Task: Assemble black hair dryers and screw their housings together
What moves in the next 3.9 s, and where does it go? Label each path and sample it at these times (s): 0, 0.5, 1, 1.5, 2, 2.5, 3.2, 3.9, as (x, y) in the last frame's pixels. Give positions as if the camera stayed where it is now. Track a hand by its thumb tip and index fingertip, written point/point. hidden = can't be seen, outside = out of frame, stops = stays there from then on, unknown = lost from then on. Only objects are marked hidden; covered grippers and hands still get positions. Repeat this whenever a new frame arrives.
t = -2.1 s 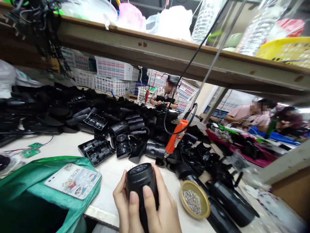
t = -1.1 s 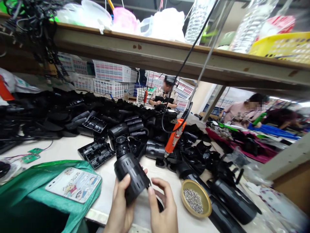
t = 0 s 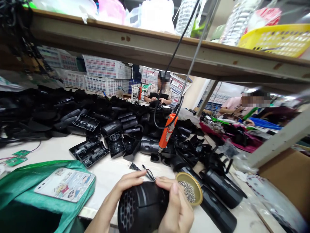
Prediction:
black cylindrical housing with power cord: (143, 207) (135, 199) (133, 199) (139, 196) (139, 200) (134, 200) (137, 198) (145, 203)
left hand: outside/(142, 185) (129, 188)/(131, 187) (130, 174)/(135, 186) (141, 199)/(139, 178) (136, 193)/(137, 187) (131, 209)/(135, 184) (145, 186)/(149, 183) (155, 188)/(160, 188)
right hand: (174, 186)/(157, 185) (150, 180)/(143, 188) (145, 182)/(139, 189) (143, 163)/(141, 178) (170, 184)/(168, 181) (183, 187)/(180, 190) (186, 179)/(185, 184) (157, 181)/(156, 194)

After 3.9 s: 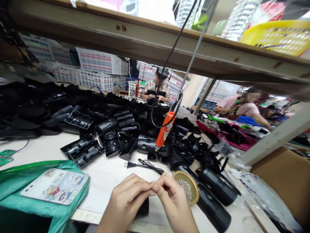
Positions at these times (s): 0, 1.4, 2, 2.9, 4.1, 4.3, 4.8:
black cylindrical housing with power cord: (140, 206) (127, 205) (128, 204) (128, 202) (140, 185) (140, 188) (140, 187)
left hand: (151, 189)/(156, 190) (123, 182)/(124, 189) (119, 206)/(126, 186) (120, 202)/(126, 188) (131, 182)/(134, 170) (134, 187)/(138, 174) (172, 202)/(183, 189)
right hand: (153, 183)/(152, 195) (138, 185)/(138, 190) (139, 184)/(137, 190) (161, 184)/(156, 175) (180, 179)/(180, 184) (180, 179)/(179, 184) (175, 196)/(174, 198)

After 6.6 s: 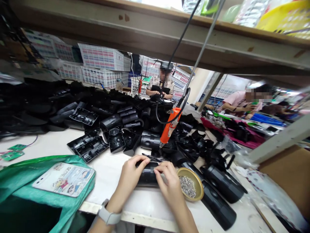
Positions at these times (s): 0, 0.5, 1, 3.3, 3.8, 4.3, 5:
black cylindrical housing with power cord: (146, 175) (144, 175) (144, 173) (144, 185) (134, 187) (138, 187) (138, 178)
orange electric screwdriver: (170, 126) (170, 126) (170, 126) (188, 150) (181, 157) (174, 163) (175, 164)
left hand: (148, 159)/(148, 162) (136, 174)/(140, 175) (134, 174)/(141, 170) (144, 190)/(140, 177) (143, 190)/(139, 185) (143, 185)/(139, 180) (138, 176)/(132, 174)
right hand: (158, 170)/(154, 172) (157, 173)/(155, 177) (156, 172)/(154, 176) (156, 152)/(159, 148) unknown

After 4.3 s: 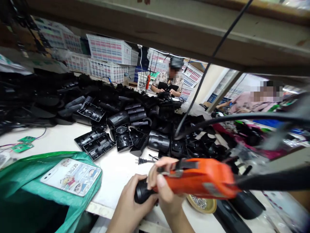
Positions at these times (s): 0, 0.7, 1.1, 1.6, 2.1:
black cylindrical housing with power cord: (146, 190) (145, 180) (146, 180) (145, 177) (140, 176)
orange electric screwdriver: (196, 178) (192, 176) (220, 192) (187, 187) (165, 184)
left hand: (151, 189)/(146, 182) (146, 179)/(139, 175) (145, 178)/(139, 175) (144, 180)/(140, 176) (142, 179)/(138, 174)
right hand: (158, 170)/(159, 163) (167, 166)/(170, 170) (176, 175)/(177, 173) unknown

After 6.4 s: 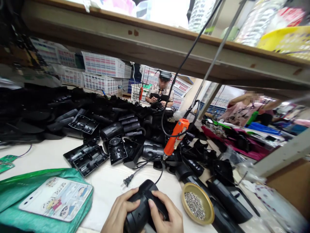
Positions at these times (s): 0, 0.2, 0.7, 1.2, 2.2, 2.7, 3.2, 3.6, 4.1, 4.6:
black cylindrical housing with power cord: (142, 206) (141, 205) (142, 206) (142, 205) (142, 202) (142, 201) (138, 209) (138, 208) (139, 210) (139, 212)
orange electric screwdriver: (176, 137) (176, 137) (176, 137) (176, 137) (176, 137) (176, 137) (174, 141) (204, 151) (185, 165) (189, 163)
black U-shaped bracket: (157, 205) (155, 207) (154, 209) (154, 209) (155, 207) (153, 209) (147, 211) (149, 212) (151, 216) (152, 216)
small silver screw: hidden hidden hidden hidden hidden hidden (134, 200) (136, 201) (139, 203) hidden
right hand: (151, 201)/(151, 196) (150, 204)/(150, 197) (148, 206)/(147, 200) (184, 188)/(183, 189) unknown

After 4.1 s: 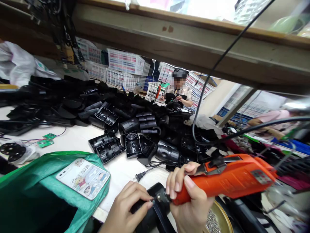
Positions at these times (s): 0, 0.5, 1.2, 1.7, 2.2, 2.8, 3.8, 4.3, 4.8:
black cylindrical housing with power cord: (152, 208) (152, 210) (153, 210) (152, 215) (152, 206) (151, 210) stops
orange electric screwdriver: (223, 179) (227, 178) (216, 175) (194, 168) (240, 192) (199, 187) hidden hidden outside
black U-shaped bracket: (163, 217) (164, 217) (164, 218) (166, 231) (159, 215) (162, 219) stops
left hand: (149, 201)/(151, 203) (156, 225)/(157, 189) (148, 225)/(155, 191) (148, 222)/(155, 189) (146, 215)/(153, 187) (212, 191)/(208, 193) unknown
right hand: (186, 174)/(189, 172) (185, 174)/(186, 170) (178, 170)/(179, 167) (161, 173)/(162, 168) (195, 181)/(195, 177) (187, 181)/(183, 176) unknown

